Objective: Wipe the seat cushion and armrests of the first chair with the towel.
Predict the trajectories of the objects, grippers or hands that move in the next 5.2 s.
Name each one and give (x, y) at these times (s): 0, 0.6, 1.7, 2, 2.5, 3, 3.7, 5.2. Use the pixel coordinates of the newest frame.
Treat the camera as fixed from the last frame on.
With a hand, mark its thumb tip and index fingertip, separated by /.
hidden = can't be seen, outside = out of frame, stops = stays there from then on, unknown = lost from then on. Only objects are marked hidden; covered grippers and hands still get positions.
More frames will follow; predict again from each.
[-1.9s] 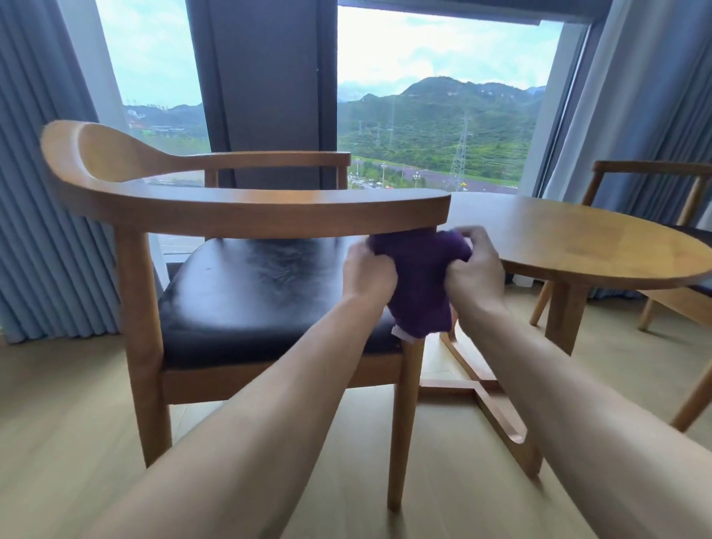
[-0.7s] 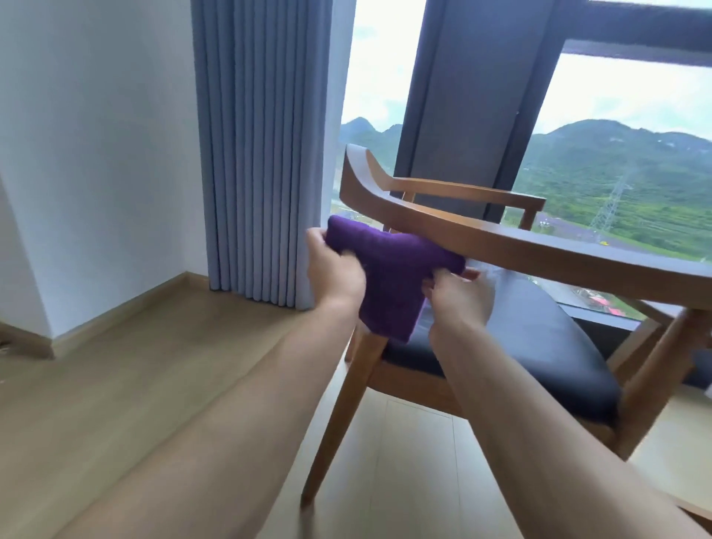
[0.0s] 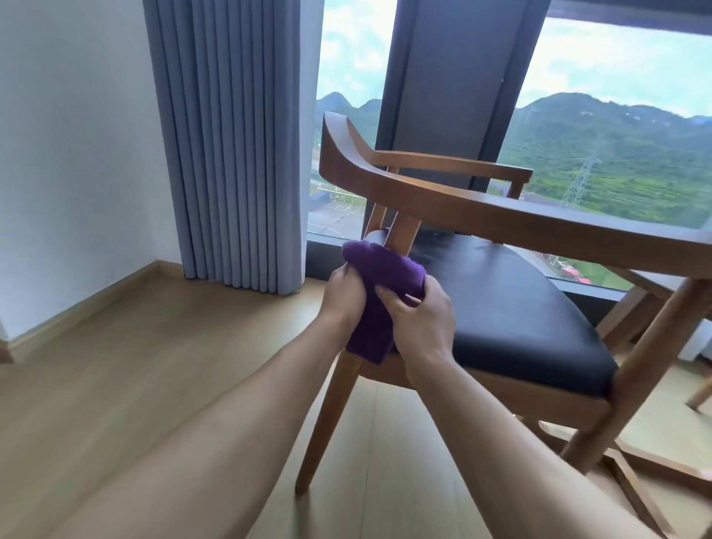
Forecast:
purple towel: (378, 291) (377, 297) (181, 185) (191, 125) (244, 139) (338, 169) (382, 182) (377, 197)
left hand: (360, 261)/(385, 271) (361, 261)/(382, 271) (151, 156)/(168, 162) (175, 117)/(182, 108) (236, 121)/(237, 129) (336, 161)/(334, 155) (394, 177)/(396, 175) (395, 195)/(390, 198)
right hand: (380, 282)/(398, 272) (380, 284)/(399, 272) (185, 159)/(221, 154) (195, 106)/(218, 111) (254, 151)/(262, 146) (343, 180)/(355, 173) (379, 181)/(392, 179) (373, 193)/(375, 182)

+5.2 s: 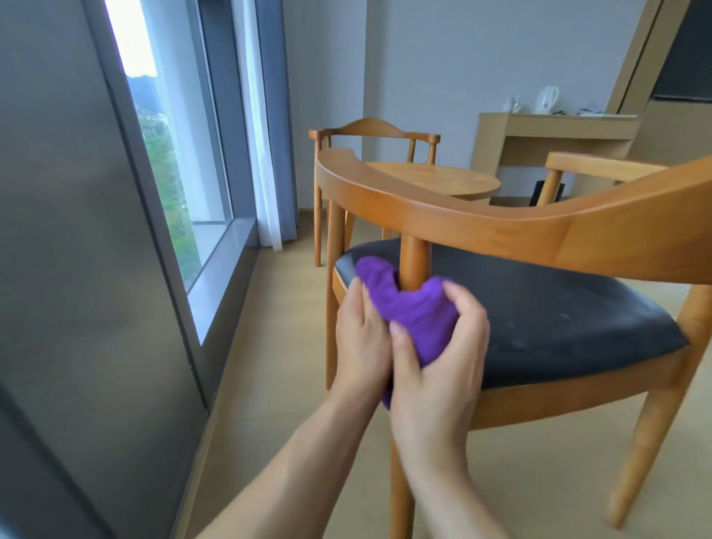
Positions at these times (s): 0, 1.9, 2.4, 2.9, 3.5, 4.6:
purple towel: (414, 317) (334, 214) (322, 218) (244, 109) (342, 170) (345, 82)
left hand: (388, 285)/(394, 299) (323, 216)/(332, 226) (306, 209)/(312, 217) (215, 57)/(221, 74) (320, 132)/(314, 135) (315, 75)/(302, 82)

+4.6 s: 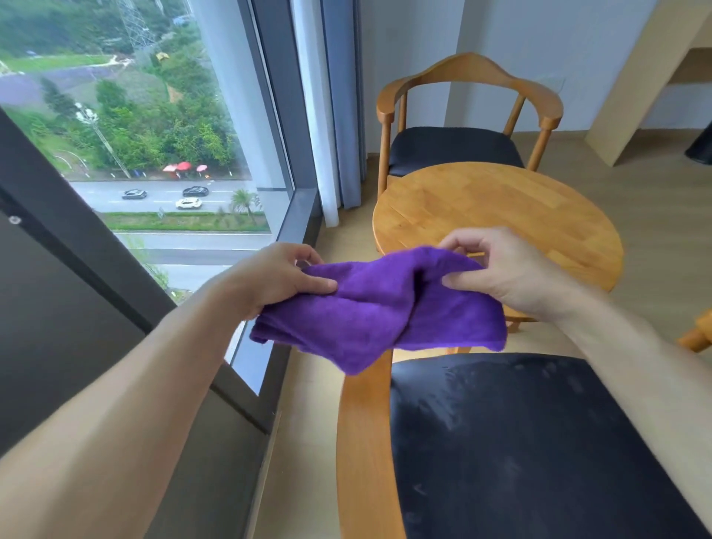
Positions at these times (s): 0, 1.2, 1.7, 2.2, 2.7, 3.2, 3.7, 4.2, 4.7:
purple towel: (384, 306) (397, 404) (367, 366) (373, 375) (372, 459) (378, 493) (376, 374) (378, 478) outside
left hand: (344, 290)/(329, 280) (389, 393)/(353, 373) (338, 323)/(337, 316) (368, 303)/(375, 326) (353, 375)/(349, 396) (353, 398)/(347, 425) (379, 300)/(371, 318) (357, 395)/(345, 416) outside
right hand: (440, 281)/(433, 268) (404, 346)/(422, 372) (405, 318)/(405, 321) (382, 304)/(385, 321) (375, 369)/(383, 390) (374, 391)/(395, 403) (390, 300)/(401, 325) (373, 386)/(396, 401) outside

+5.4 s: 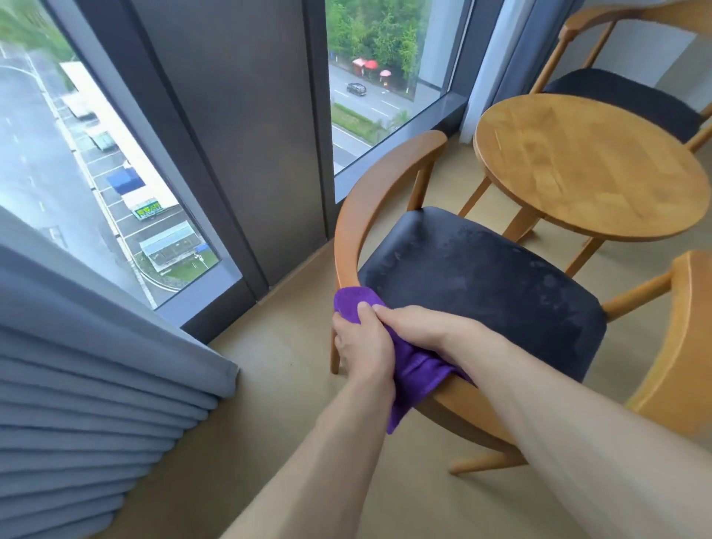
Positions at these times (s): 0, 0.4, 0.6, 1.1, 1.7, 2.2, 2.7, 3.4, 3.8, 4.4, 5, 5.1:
purple towel: (400, 356) (401, 351) (373, 327) (383, 341) (468, 415) (512, 433) (472, 407) (639, 432) (678, 427) (649, 422) (668, 394) (671, 377)
left hand: (359, 301)/(347, 312) (356, 299)/(353, 305) (354, 281)/(355, 286) (361, 305)/(360, 300) (466, 402)/(408, 401) (521, 427)/(454, 431) (434, 369)/(401, 359) (605, 423)/(564, 428) (666, 380)/(660, 399) (657, 401)/(625, 398) (692, 354)/(665, 366) (699, 329)/(664, 335)
right hand: (373, 303)/(375, 326) (368, 295)/(367, 314) (352, 281)/(351, 300) (359, 304)/(354, 328) (482, 409)/(456, 415) (513, 414)/(494, 429) (433, 371)/(405, 381) (626, 432)/(618, 406) (665, 374)/(630, 364) (674, 426)/(612, 434) outside/(686, 390) outside/(697, 366)

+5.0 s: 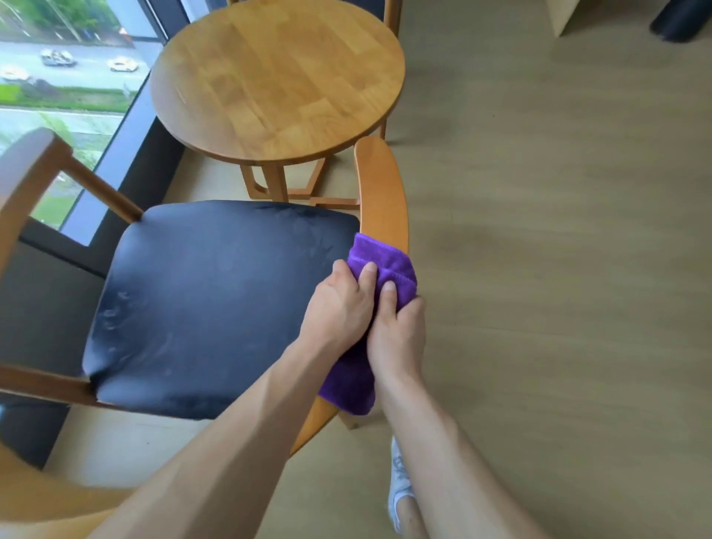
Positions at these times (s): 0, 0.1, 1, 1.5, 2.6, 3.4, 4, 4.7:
purple towel: (372, 317) (379, 292) (386, 234) (346, 372) (383, 183) (362, 359) outside outside
left hand: (372, 266)/(364, 287) (377, 231)/(366, 248) (369, 173)/(358, 195) (348, 365)/(330, 362) (362, 130)/(356, 151) (367, 328)/(351, 314) (156, 496)/(146, 474) outside
right hand: (395, 279)/(390, 300) (400, 239)/(400, 264) (389, 172)/(400, 198) (359, 358)/(365, 374) (377, 128)/(384, 154) (384, 318)/(379, 340) (167, 491)/(163, 506) outside/(97, 528)

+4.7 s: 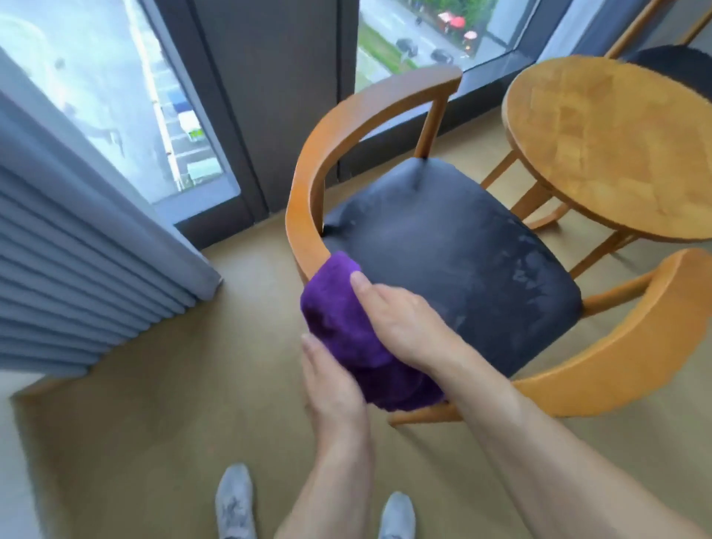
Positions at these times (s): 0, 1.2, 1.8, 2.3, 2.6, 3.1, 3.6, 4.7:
purple towel: (358, 333) (320, 248) (311, 223) (313, 185) (325, 147) (351, 134) (380, 108) (372, 91)
left hand: (303, 324)/(325, 334) (278, 194)/(310, 212) (270, 202)/(293, 211) (296, 152)/(312, 153) (339, 92)/(347, 86) (369, 85)/(381, 71) (406, 69)/(415, 77) (384, 73)/(402, 64)
right hand: (353, 272)/(358, 319) (298, 190)/(294, 217) (293, 157)/(314, 149) (333, 133)/(342, 151) (344, 127)/(328, 142) (378, 101)/(388, 122) (417, 65)/(435, 89) (395, 79)/(421, 72)

